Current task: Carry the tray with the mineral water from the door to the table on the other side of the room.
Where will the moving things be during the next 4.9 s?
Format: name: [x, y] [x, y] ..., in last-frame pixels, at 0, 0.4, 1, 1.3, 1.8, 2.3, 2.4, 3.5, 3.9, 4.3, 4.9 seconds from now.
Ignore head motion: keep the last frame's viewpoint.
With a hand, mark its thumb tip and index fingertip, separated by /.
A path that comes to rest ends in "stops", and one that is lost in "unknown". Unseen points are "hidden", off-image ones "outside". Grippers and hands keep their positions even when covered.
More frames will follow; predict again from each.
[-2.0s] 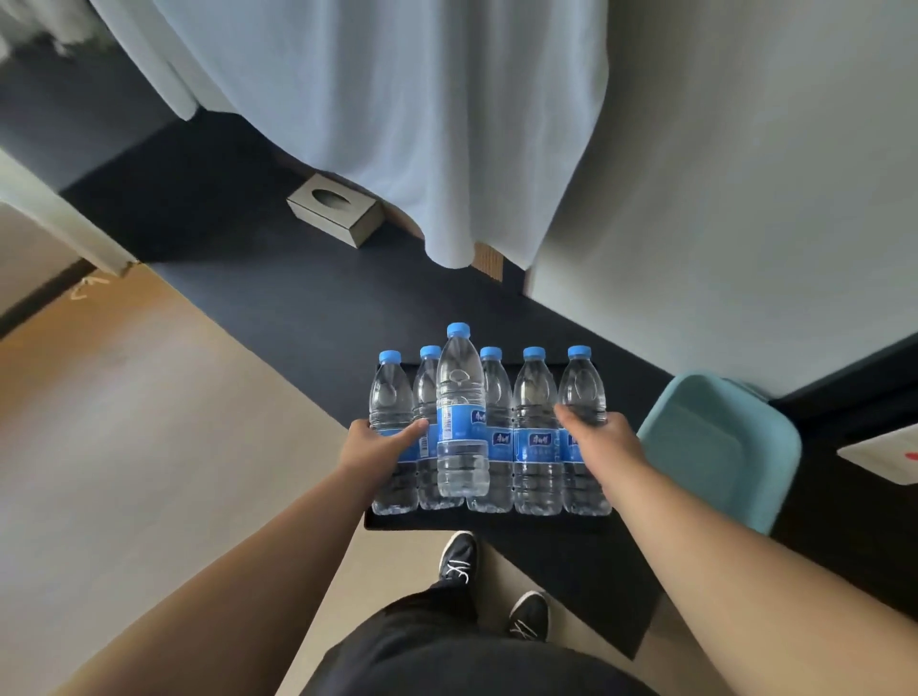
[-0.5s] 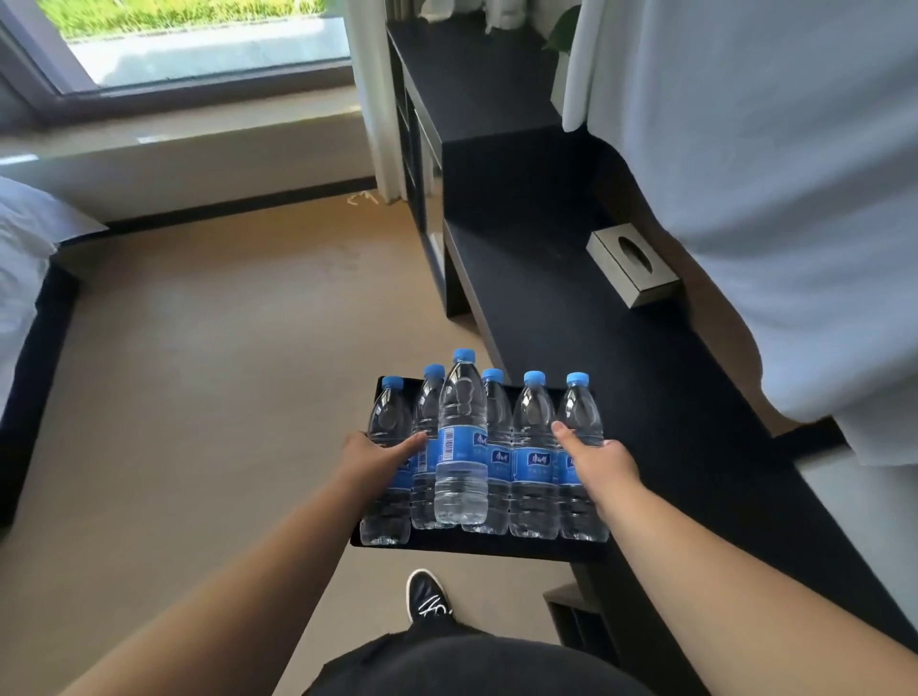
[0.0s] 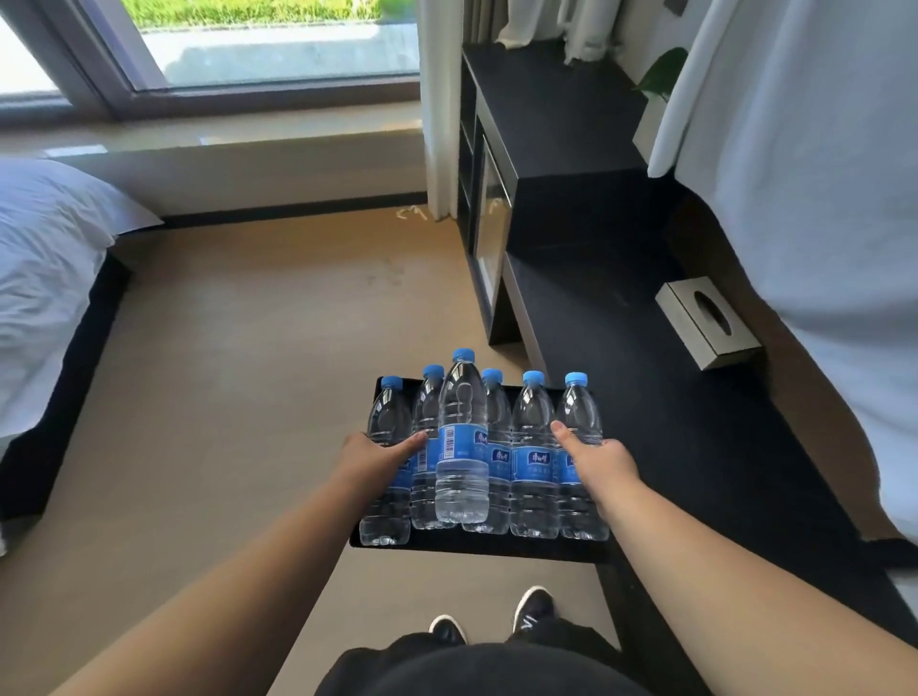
black tray: [482, 468] [453, 424] [462, 331] [455, 310] [427, 258] [394, 212] [392, 206] [446, 131] [483, 125] [516, 121] [532, 141]
blue-capped water bottle: [387, 462] [363, 424] [391, 326] [387, 301] [358, 238] [325, 188] [323, 183] [396, 95] [442, 79] [488, 61] [522, 68]
blue-capped water bottle: [427, 449] [399, 406] [418, 307] [412, 284] [384, 225] [350, 175] [348, 170] [416, 88] [461, 76] [504, 64] [532, 78]
blue-capped water bottle: [462, 439] [430, 390] [443, 291] [435, 266] [406, 210] [369, 161] [367, 156] [434, 79] [478, 72] [518, 66] [541, 84]
blue-capped water bottle: [496, 455] [459, 380] [478, 251] [469, 225] [426, 165] [378, 113] [375, 108] [446, 27] [486, 15] [520, 4] [538, 22]
blue-capped water bottle: [535, 456] [491, 376] [503, 243] [493, 217] [448, 159] [396, 107] [393, 101] [461, 23] [498, 14] [530, 8] [542, 31]
blue-capped water bottle: [579, 458] [529, 372] [532, 234] [520, 209] [473, 153] [420, 102] [416, 96] [479, 23] [516, 21] [543, 22] [548, 50]
left hand: [426, 434]/[386, 458] [398, 389]/[365, 413] [419, 288]/[384, 316] [414, 262]/[383, 289] [382, 203]/[354, 226] [345, 150]/[325, 177] [343, 144]/[323, 171] [416, 65]/[395, 85] [463, 56]/[446, 71] [508, 49]/[493, 55] [539, 70]/[528, 82]
right hand: [553, 422]/[579, 452] [508, 363]/[536, 390] [505, 254]/[528, 279] [497, 232]/[517, 258] [466, 186]/[482, 214] [425, 139]/[446, 170] [422, 133]/[447, 165] [482, 71]/[491, 96] [523, 74]/[527, 98] [556, 75]/[552, 106] [563, 95]/[553, 122]

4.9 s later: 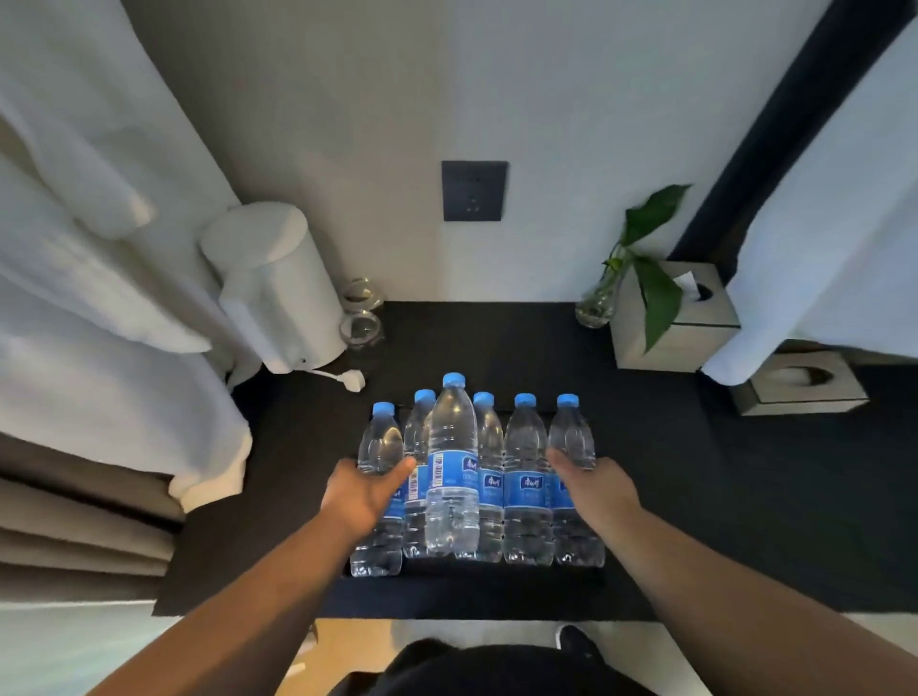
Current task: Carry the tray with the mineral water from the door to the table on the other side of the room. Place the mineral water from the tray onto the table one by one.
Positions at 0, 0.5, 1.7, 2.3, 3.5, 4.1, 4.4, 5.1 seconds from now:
black tray: [478, 495] [489, 520] [489, 512] stops
blue-capped water bottle: [380, 491] [388, 514] [390, 524] [390, 525] [383, 435] [395, 322] [401, 295] [401, 293]
blue-capped water bottle: [419, 476] [430, 499] [440, 499] stops
blue-capped water bottle: [453, 468] [465, 484] [468, 481] [472, 483] [453, 431] [434, 315] [434, 291] [441, 293]
blue-capped water bottle: [489, 482] [501, 501] stops
blue-capped water bottle: [528, 482] [541, 501] stops
blue-capped water bottle: [574, 482] [589, 498] [576, 492] stops
left hand: [411, 459]/[383, 475] [421, 482]/[387, 501] [411, 480]/[376, 482] [405, 441]/[392, 473] [386, 360]/[387, 367] [402, 275]/[399, 268] [408, 253]/[398, 247] [406, 270]/[387, 261]
right hand: [549, 448]/[568, 478] [561, 473]/[580, 497] [527, 443]/[557, 421] [434, 430]/[474, 425] [422, 336]/[440, 358] [429, 267]/[434, 264] [437, 252]/[441, 244] [440, 295]/[456, 278]

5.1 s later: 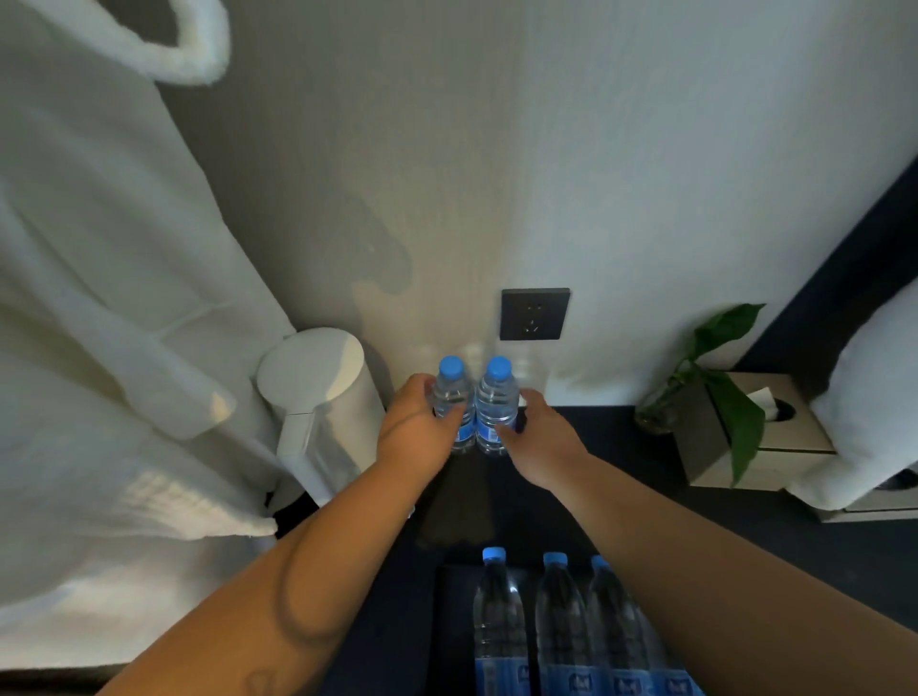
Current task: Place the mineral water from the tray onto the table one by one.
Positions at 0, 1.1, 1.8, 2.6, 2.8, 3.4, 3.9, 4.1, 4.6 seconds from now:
blue-capped water bottle: [453, 410] [451, 391] stops
blue-capped water bottle: [499, 639] [497, 661] [487, 652] [473, 495] [463, 473] [454, 449] [450, 438] stops
blue-capped water bottle: [562, 643] [555, 674] [546, 657] [553, 467] [552, 439] [540, 416] [541, 408] stops
blue-capped water bottle: [618, 646] [618, 646] [618, 646] [618, 646] [618, 646] [618, 646] [618, 646] [618, 646] [623, 670]
blue-capped water bottle: [674, 679] [674, 679] [674, 679] [674, 679] [674, 679] [674, 679] [674, 679] [674, 679] outside
left hand: [464, 396]/[444, 387] [518, 594]/[487, 629] [499, 542]/[477, 574] [492, 440]/[480, 443] [473, 423]/[458, 430] [463, 415]/[441, 410] [483, 543]/[464, 527] [511, 580]/[498, 573] [633, 635]/[609, 652]
right hand: [498, 419]/[512, 395] [527, 590]/[557, 584] [524, 542]/[544, 569] [558, 412]/[560, 408] [554, 397]/[556, 387] [530, 400]/[543, 380] [579, 518]/[578, 508] [613, 548]/[605, 550] [650, 616]/[665, 562]

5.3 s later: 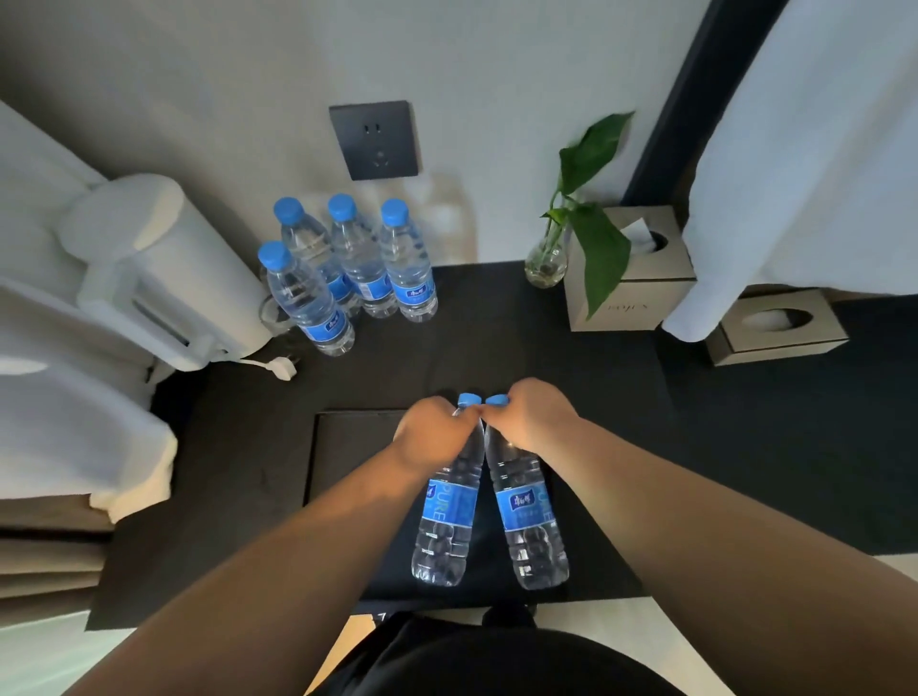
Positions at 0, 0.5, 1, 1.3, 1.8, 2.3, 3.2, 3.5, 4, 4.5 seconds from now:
blue-capped water bottle: [363, 260] [363, 260] [363, 260] [363, 260] [363, 260] [363, 260] [353, 241] stops
blue-capped water bottle: [452, 497] [419, 470] [372, 378] [360, 335] [358, 308] [355, 308] [349, 299] stops
blue-capped water bottle: [522, 497] [488, 453] [420, 368] [404, 328] [400, 304] stops
left hand: [469, 404]/[455, 444] [438, 374]/[419, 389] [366, 316]/[362, 308] [349, 278]/[344, 269] [352, 273]/[345, 262] [353, 250]/[342, 226] [299, 216]/[299, 213] [303, 198]/[299, 193] [298, 203]/[306, 194] [303, 195]/[301, 196]
right hand: [476, 407]/[506, 418] [440, 365]/[460, 376] [395, 295]/[409, 296] [381, 265]/[393, 263] [384, 258]/[390, 244] [377, 242]/[386, 245] [327, 217]/[348, 205] [328, 200]/[347, 192] [331, 194]/[350, 185] [335, 197]/[353, 193]

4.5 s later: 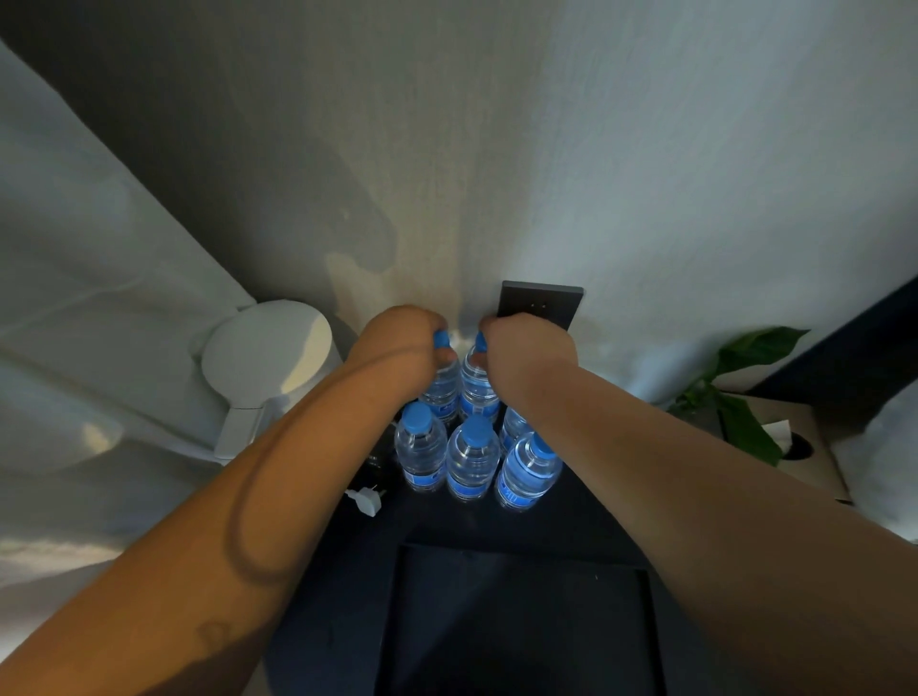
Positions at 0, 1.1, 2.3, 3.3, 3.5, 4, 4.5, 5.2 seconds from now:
left hand: [448, 347]/[439, 341] [445, 348]/[438, 337] [448, 342]/[442, 331] [428, 348]/[438, 336] stops
right hand: [475, 349]/[491, 345] [478, 349]/[492, 342] [479, 348]/[491, 333] [474, 347]/[489, 325] [509, 366]/[485, 335] [492, 354]/[492, 328] [501, 366]/[486, 339] [512, 360]/[493, 329]

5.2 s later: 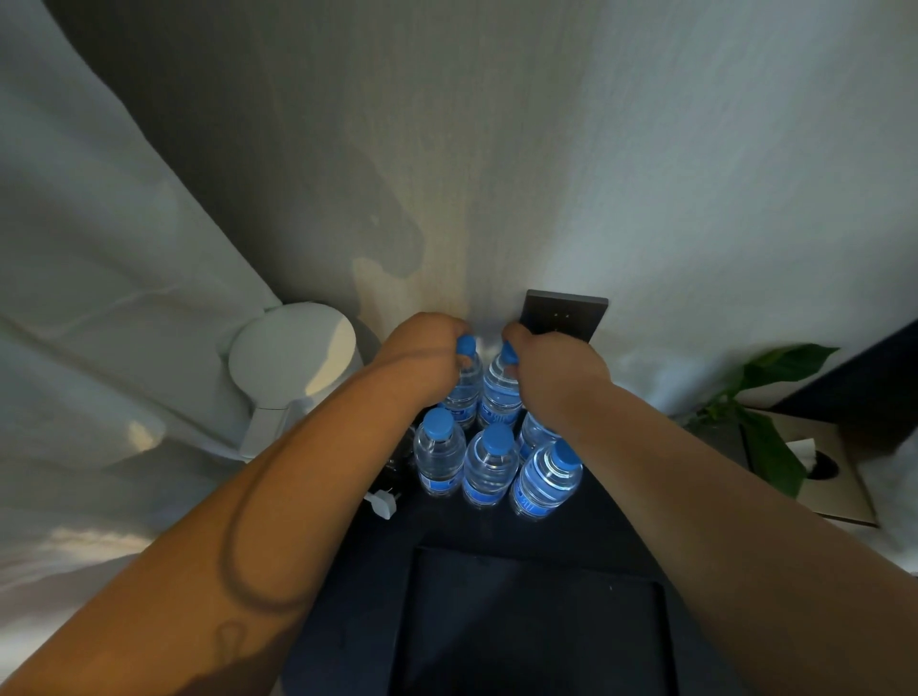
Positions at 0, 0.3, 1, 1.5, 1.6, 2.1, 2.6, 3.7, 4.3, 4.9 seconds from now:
blue-capped water bottle: [463, 386] [461, 385] [464, 388] [463, 387] [465, 387] [466, 389] hidden [465, 348] stops
blue-capped water bottle: [535, 432] [535, 432] [535, 432] [535, 432] [535, 432] [535, 432] [545, 417] [562, 402] stops
left hand: [454, 355]/[462, 348] [450, 355]/[459, 348] [450, 357]/[456, 354] [452, 359]/[454, 355] [453, 360]/[455, 355] [461, 361]/[462, 352] [529, 413]/[527, 347] [519, 405]/[524, 350] stops
right hand: [532, 369]/[514, 336] [505, 357]/[512, 334] [513, 362]/[515, 340] [496, 359]/[518, 350] [498, 359]/[518, 349] [498, 358]/[516, 344] [532, 381]/[541, 356] [559, 370]/[572, 358] stops

